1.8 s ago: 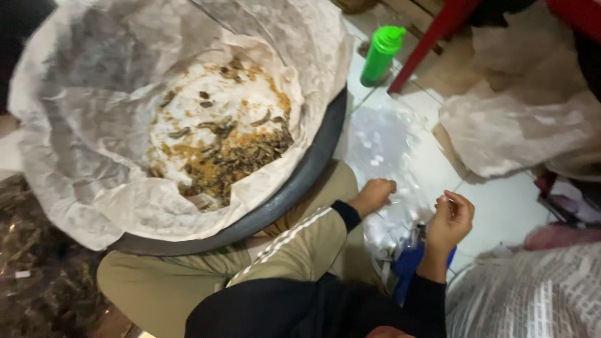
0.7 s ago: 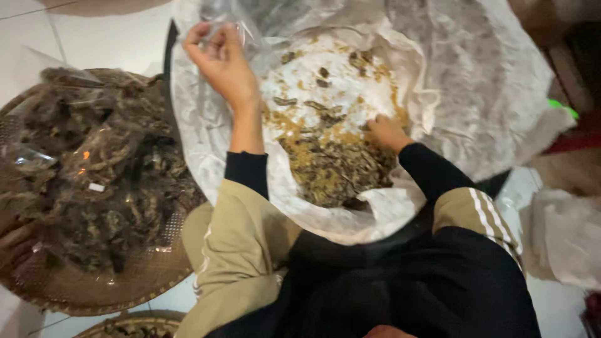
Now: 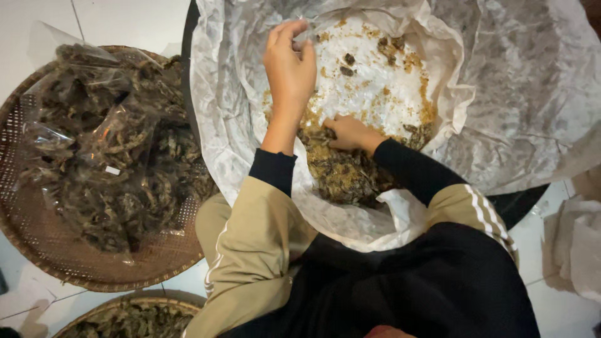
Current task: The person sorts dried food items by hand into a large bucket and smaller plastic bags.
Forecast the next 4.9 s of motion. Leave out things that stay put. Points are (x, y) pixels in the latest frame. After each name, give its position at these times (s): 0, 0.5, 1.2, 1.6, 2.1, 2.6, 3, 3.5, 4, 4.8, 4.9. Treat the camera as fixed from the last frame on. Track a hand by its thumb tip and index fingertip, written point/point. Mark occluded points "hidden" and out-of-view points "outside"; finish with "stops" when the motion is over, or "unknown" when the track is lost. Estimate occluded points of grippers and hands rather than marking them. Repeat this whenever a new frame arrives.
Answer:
small clear plastic bag: (306, 58) (323, 73) (352, 91) (367, 108) (359, 116) (359, 109) (363, 109) (364, 111) (328, 81) (309, 69) (311, 74)
handful of dried food pieces: hidden (355, 159) (453, 48) (426, 68) (389, 85) (411, 80) (393, 101) (383, 99) hidden hidden hidden
left hand: (303, 39)/(305, 22) (316, 60)/(328, 43) (344, 75)/(354, 52) (376, 88)/(385, 66) (373, 92)/(379, 63) (356, 79)/(360, 39) (361, 82)/(373, 41) (364, 79)/(379, 43) (313, 48)/(324, 31) (299, 50)/(305, 43) (299, 55)/(301, 52)
right hand: (331, 146)/(325, 127) (372, 184)/(340, 141) (431, 66)/(469, 24) (400, 85)/(446, 40) (397, 100)/(397, 69) (437, 82)/(434, 60) (404, 109)/(405, 80) (395, 99)/(397, 90) (345, 86)/(347, 70) (346, 78)/(346, 66) (337, 92)/(338, 73)

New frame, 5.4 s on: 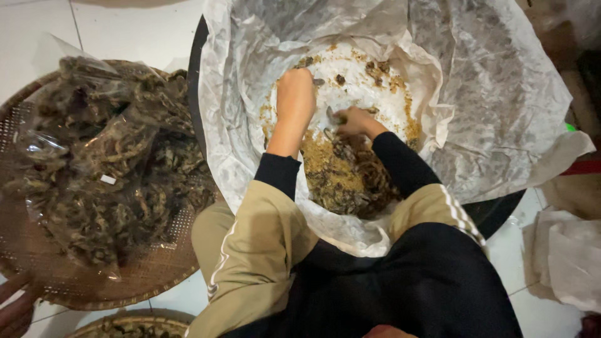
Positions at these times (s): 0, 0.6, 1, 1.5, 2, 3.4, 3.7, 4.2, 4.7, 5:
small clear plastic bag: (314, 101) (325, 115) (338, 116) (330, 127) (303, 80) (318, 100) (313, 99) (310, 88) stops
handful of dried food pieces: (338, 118) (393, 72) (354, 89) (341, 112) hidden hidden hidden hidden hidden hidden
left hand: (302, 85)/(305, 86) (319, 86)/(326, 79) (332, 97)/(338, 81) (333, 98)/(336, 95) (289, 70)/(289, 48) (303, 76)/(307, 58) (298, 77)/(301, 61) (294, 79)/(296, 58) (291, 83)/(295, 62) (296, 84)/(300, 64)
right hand: (333, 128)/(340, 114) (376, 94)/(383, 74) (369, 93)/(361, 78) (353, 111)/(336, 97) (355, 106)/(358, 104) (332, 67)/(329, 58) (343, 63)/(338, 50) (345, 160)/(334, 142) (292, 167)/(291, 154) (350, 206)/(330, 191)

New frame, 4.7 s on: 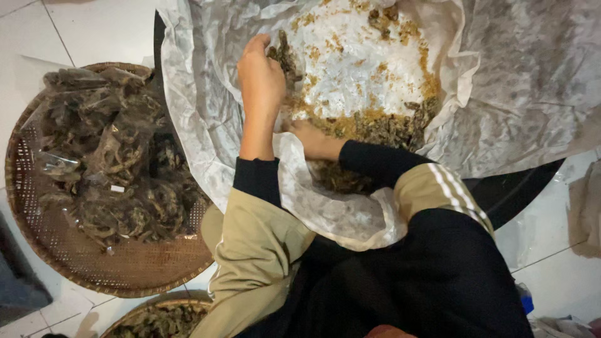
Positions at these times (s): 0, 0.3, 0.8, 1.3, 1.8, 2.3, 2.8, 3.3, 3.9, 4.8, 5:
small clear plastic bag: (286, 68) (289, 67) (290, 67) (291, 64) (293, 61) (291, 59) (289, 64) (314, 67) (332, 74) (340, 82) (353, 69)
handful of dried food pieces: hidden hidden hidden hidden hidden hidden (315, 89) (378, 18) (358, 48) (349, 54) (359, 45)
left hand: (263, 61)/(264, 35) (269, 61)/(270, 36) (268, 61)/(273, 38) (269, 59)/(274, 34) (271, 55)/(275, 32) (269, 55)/(273, 31) (271, 58)/(274, 32) (297, 60)/(306, 32) (317, 62)/(325, 35) (328, 60)/(338, 32) (334, 60)/(346, 26)
right hand: (287, 148)/(284, 134) (349, 186)/(327, 172) (360, 164)/(333, 166) (375, 108)/(387, 90) (388, 120)/(394, 123) (386, 78)/(406, 79) (313, 125)/(301, 87) (362, 31)/(381, 0) (340, 63)/(349, 35) (372, 79)/(363, 74) (389, 81)/(387, 84)

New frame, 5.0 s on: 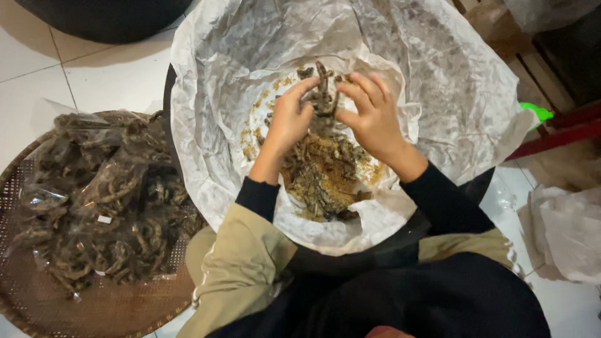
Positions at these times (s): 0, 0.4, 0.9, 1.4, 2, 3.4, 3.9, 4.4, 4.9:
small clear plastic bag: (319, 113) (324, 124) (224, 138) (26, 311) hidden hidden hidden hidden hidden
small clear plastic bag: hidden hidden hidden hidden hidden (473, 260) (353, 176) (254, 59) (256, 93)
handful of dried food pieces: (322, 96) (324, 116) (212, 133) hidden hidden hidden hidden hidden hidden
left hand: (305, 106)/(312, 83) (310, 106)/(315, 84) (182, 160)/(178, 120) outside (444, 290)/(475, 278) (475, 251)/(463, 248) (318, 156)/(319, 142) (245, 51)/(247, 47) (249, 86)/(250, 85)
right hand: (345, 116)/(343, 118) (340, 133)/(343, 133) (360, 121)/(364, 103) (379, 112)/(389, 102) outside outside (564, 231)/outside (342, 92)/(349, 80) (304, 107)/(314, 88)

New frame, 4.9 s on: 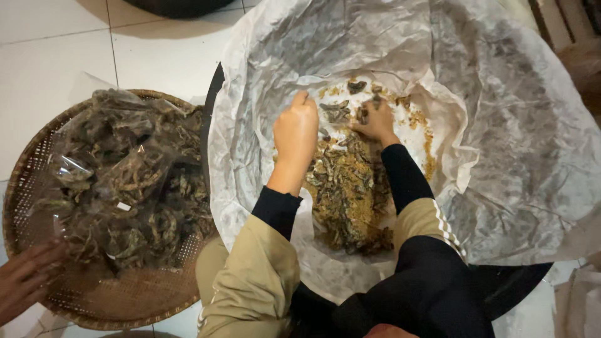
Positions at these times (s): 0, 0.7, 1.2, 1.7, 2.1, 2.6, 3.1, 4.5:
small clear plastic bag: (315, 117) (318, 125) (322, 131) (323, 145) (312, 121) (310, 115) (312, 116) (326, 131)
handful of dried food pieces: hidden (341, 112) (377, 89) (328, 129) hidden hidden hidden hidden
left hand: (309, 109)/(310, 107) (306, 118)/(306, 117) (310, 121)/(312, 117) (319, 129)/(315, 123) (294, 115)/(295, 95) (297, 115)/(299, 91) (298, 116)/(303, 94) (317, 121)/(327, 102)
right hand: (353, 123)/(369, 104) (343, 125)/(334, 107) (370, 93)/(388, 78) (329, 147)/(322, 129) (334, 94)/(336, 79) (302, 173)/(298, 154) (344, 171)/(341, 168) (345, 155)/(354, 134)

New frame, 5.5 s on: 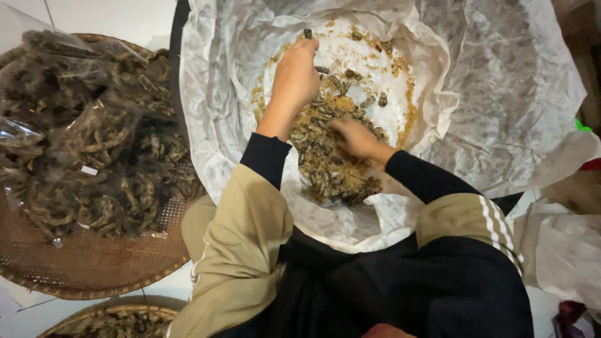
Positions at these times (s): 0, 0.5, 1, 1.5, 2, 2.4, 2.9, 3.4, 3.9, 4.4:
small clear plastic bag: (316, 68) (325, 73) (324, 81) (322, 80) (320, 80) (331, 73) (333, 81) (329, 77) (332, 79) (334, 83)
handful of dried food pieces: (338, 134) (367, 28) (332, 63) hidden hidden hidden hidden hidden hidden hidden
handful of dried food pieces: hidden hidden hidden (322, 180) (330, 182) (378, 94) (413, 43) (371, 53) (336, 68) (335, 74)
left hand: (305, 64)/(316, 45) (317, 68)/(327, 43) (315, 67)/(321, 40) unknown
right hand: (338, 145)/(324, 124) (347, 35)/(378, 4) (347, 61)/(345, 49) (343, 185)/(320, 183) (345, 195)/(336, 192) (366, 101)/(374, 82) (390, 44)/(413, 27) (350, 57)/(368, 32) (347, 64)/(346, 43) (366, 81)/(362, 77)

